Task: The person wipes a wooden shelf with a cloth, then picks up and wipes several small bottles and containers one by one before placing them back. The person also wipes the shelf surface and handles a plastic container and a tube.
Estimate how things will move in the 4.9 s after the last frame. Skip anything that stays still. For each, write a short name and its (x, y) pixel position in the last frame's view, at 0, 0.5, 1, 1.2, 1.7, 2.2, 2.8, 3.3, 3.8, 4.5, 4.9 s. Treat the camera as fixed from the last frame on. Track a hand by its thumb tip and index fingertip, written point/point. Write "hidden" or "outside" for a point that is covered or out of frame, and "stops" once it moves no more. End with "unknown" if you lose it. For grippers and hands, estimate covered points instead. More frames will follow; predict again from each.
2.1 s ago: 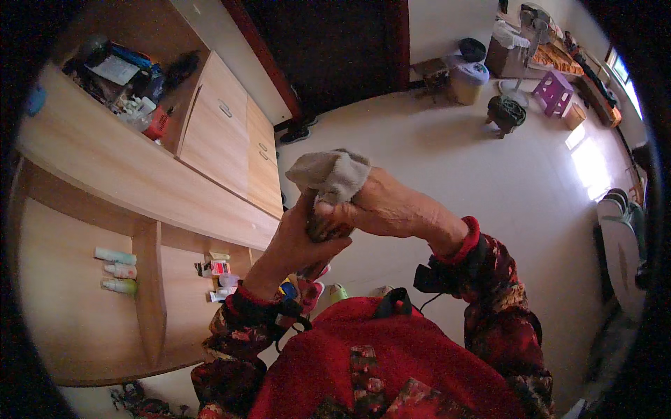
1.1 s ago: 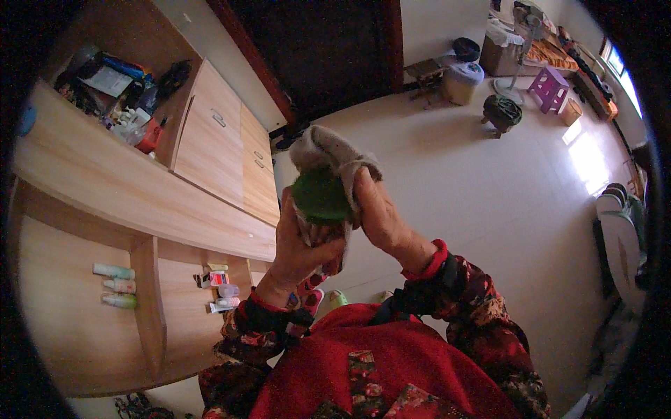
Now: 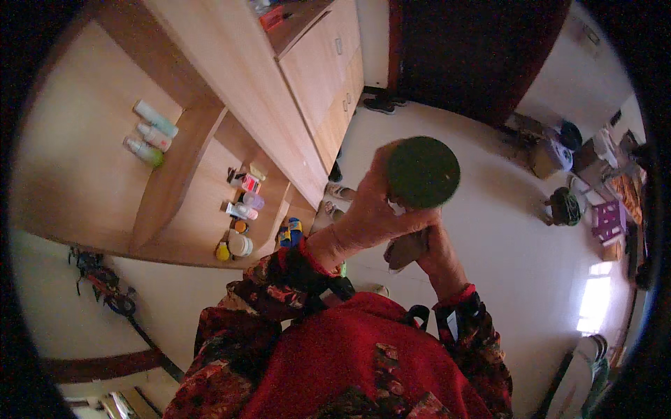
grey cleaning cloth: (407, 248) (373, 233) (385, 249) (393, 266) (383, 261) (374, 248) (313, 191) (325, 172) (355, 166) (357, 190) (355, 194)
clear jar with green lid: (421, 180) (313, 187) (262, 180) (259, 178) stops
left hand: (434, 218)/(411, 146) (343, 219)/(323, 180) (278, 191)/(263, 182) (272, 184)/(256, 180) (270, 180)/(256, 180) (281, 188)/(269, 182) (283, 183)/(284, 175) (318, 175)/(325, 174) (306, 167)/(321, 160) (309, 167)/(325, 163) (300, 151)/(320, 144)
right hand: (441, 198)/(405, 198) (375, 207)/(362, 225) (376, 236)/(381, 245) (391, 248)/(389, 261) (381, 247)/(381, 257) (372, 230)/(370, 241) (332, 166)/(311, 178) (341, 156)/(327, 160) (395, 148)/(376, 147) (417, 169)/(402, 171) (421, 180)/(400, 184)

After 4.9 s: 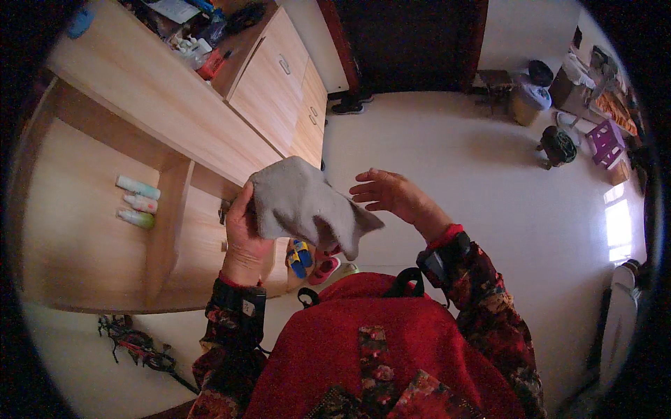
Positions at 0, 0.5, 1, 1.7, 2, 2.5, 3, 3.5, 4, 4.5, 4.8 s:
grey cleaning cloth: (307, 206) (305, 212) (343, 214) (339, 214) (336, 207) (336, 211) (337, 218) (277, 217) (267, 197) (272, 202) (300, 187)
left hand: (245, 184)/(263, 172) (242, 183)/(268, 173) (293, 206)/(314, 203) (285, 208)/(285, 197) (292, 220)/(290, 204) (271, 206)/(279, 210) (292, 218)/(301, 225) (277, 208)/(272, 210) (201, 211)/(200, 209) (137, 189)/(126, 188) (134, 172)/(125, 179)
right hand: (374, 172)/(358, 181) (349, 198)/(337, 200) (373, 180)/(363, 181) (387, 188)/(384, 172) (386, 195)/(385, 174) (382, 163)/(383, 161) (353, 194)/(351, 189) (294, 198)/(291, 201) (272, 191)/(270, 189) (279, 182)/(274, 189) (305, 177)/(303, 176)

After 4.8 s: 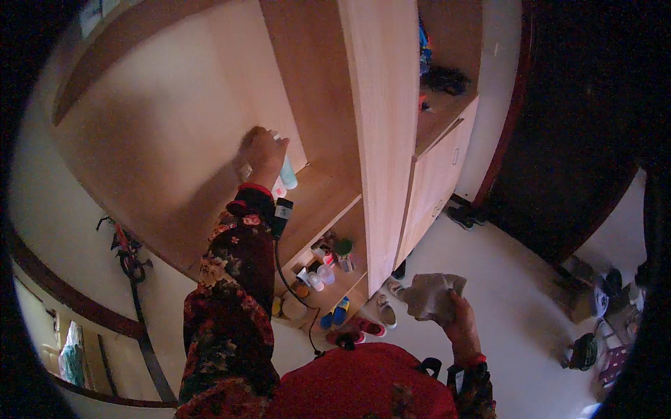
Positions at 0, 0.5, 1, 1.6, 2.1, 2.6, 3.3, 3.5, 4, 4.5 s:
grey cleaning cloth: (432, 296) (437, 294) (445, 278) (449, 264) (468, 298) (471, 295) (461, 287) (471, 285) stops
light blue bottle with white cap: (285, 168) (318, 163) (328, 177) (415, 238) (462, 264) (449, 266) (446, 246) (454, 244) (452, 248) (462, 250)
left hand: (286, 142)/(270, 137) (309, 163)/(301, 158) (334, 163)/(328, 167) (444, 241)/(443, 234) (487, 258)/(476, 263) (476, 257)/(469, 253) (467, 233)/(468, 236) (476, 239)/(479, 242) (463, 233)/(471, 244) (448, 250)/(470, 258)
right hand: (447, 295)/(438, 288) (457, 290)/(441, 283) (456, 275)/(443, 262) (457, 291)/(455, 261) (448, 319)/(451, 287) (475, 295)/(451, 296) (448, 309)/(457, 277) (456, 304)/(463, 276) (455, 308)/(461, 284) (454, 300)/(465, 272)

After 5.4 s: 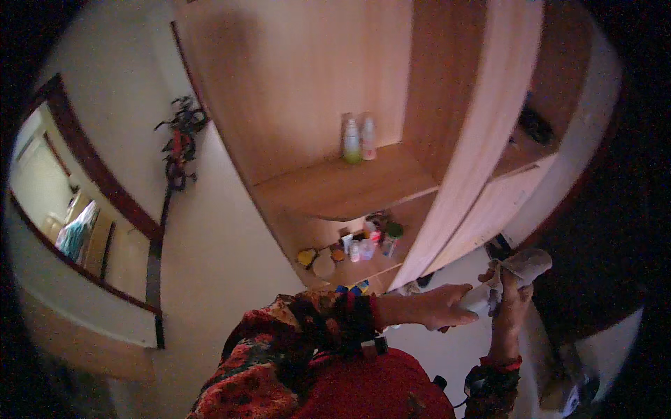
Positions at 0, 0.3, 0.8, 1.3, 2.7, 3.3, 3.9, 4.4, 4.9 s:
grey cleaning cloth: (522, 268) (521, 252) (490, 243) (488, 240) (498, 254) (472, 263) (442, 342) (431, 369) (426, 374)
light blue bottle with white cap: (479, 297) (474, 283) (460, 281) (458, 282) (460, 282) (438, 267) (368, 265) (373, 254) (376, 251)
left hand: (474, 317)/(470, 307) (468, 307)/(459, 279) (467, 302)/(459, 292) (463, 300)/(460, 299) (458, 302)/(458, 288) (459, 295)/(458, 281) (374, 273)/(368, 265) (379, 260)/(373, 250) (382, 256)/(377, 247)
right hand: (503, 266)/(497, 263) (507, 251)/(499, 247) (491, 239)/(480, 233) (495, 234)/(476, 225) (489, 254)/(479, 257) (455, 271)/(457, 269) (431, 344)/(428, 351) (423, 368)/(419, 374) (421, 373)/(415, 379)

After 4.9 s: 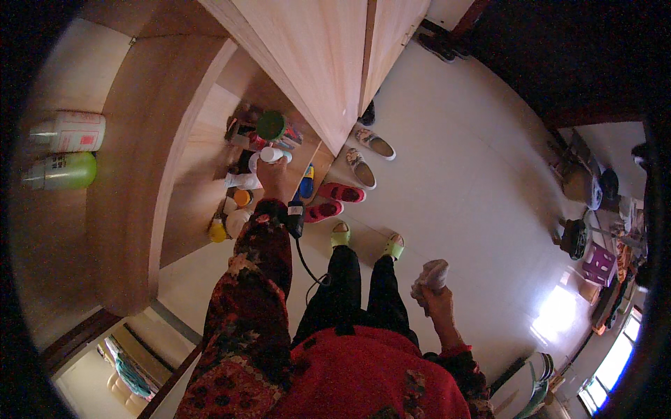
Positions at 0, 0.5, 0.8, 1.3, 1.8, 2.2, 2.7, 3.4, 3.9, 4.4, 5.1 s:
grey cleaning cloth: (430, 278) (427, 276) (427, 275) (434, 258) (440, 241) (454, 249) (481, 249) (505, 273) (575, 292) (580, 356) (614, 283)
green and white spray bottle: (61, 171) (61, 171) (61, 171) (61, 171) (61, 171) (85, 131) (39, 239) (422, 316) (477, 349) (458, 341) (518, 261)
left hand: (287, 156)/(273, 150) (280, 147)/(266, 141) (273, 146)/(261, 138) (306, 190)/(300, 183) (88, 165)/(70, 163) (90, 121)/(74, 142) (35, 233)/(21, 208) (428, 317)/(431, 291) (472, 357)/(481, 298) (499, 301)/(503, 225) (516, 284)/(520, 223)
right hand: (423, 283)/(421, 288) (419, 281)/(417, 285) (419, 281)/(417, 286) (423, 272)/(423, 274) (435, 256)/(431, 251) (445, 258)/(441, 256) (476, 262)/(459, 255) (474, 338)/(453, 287) (563, 342)/(526, 294) (537, 407)/(630, 281) (583, 326)/(590, 260)

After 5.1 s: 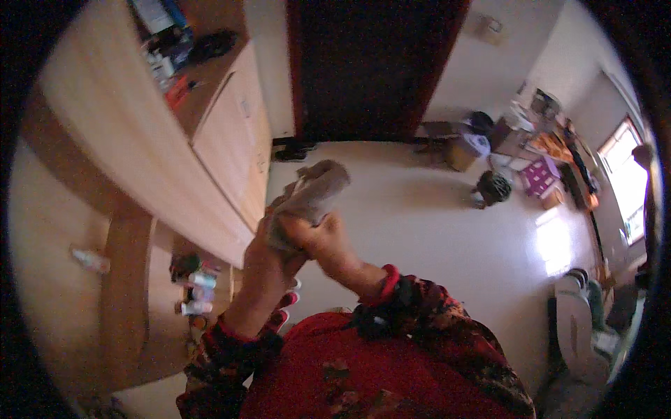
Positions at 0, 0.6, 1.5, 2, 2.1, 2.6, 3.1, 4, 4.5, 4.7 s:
grey cleaning cloth: (311, 196) (305, 212) (293, 238) (300, 236) (307, 248) (314, 253) (312, 255) (302, 277) (298, 285) (325, 293)
green and white spray bottle: (281, 236) (283, 249) (289, 278) (261, 253) (262, 260) (251, 256) (268, 250) (280, 285) (224, 322) (212, 331)
left hand: (305, 246)/(290, 224) (314, 264)/(291, 230) (274, 232)/(278, 215) (236, 216)/(258, 218) (240, 217)/(261, 221) (234, 234)/(249, 221) (278, 240)/(279, 224) (297, 299)/(273, 274) (233, 321)/(218, 316) (216, 327)/(206, 326)
right hand: (283, 223)/(283, 206) (282, 228)/(279, 219) (282, 258)/(276, 256) (284, 264)/(279, 246) (286, 260)/(275, 244) (289, 275)/(278, 256) (290, 247)/(279, 250) (295, 283)/(300, 280) (288, 285)/(301, 294) (317, 287)/(326, 301)

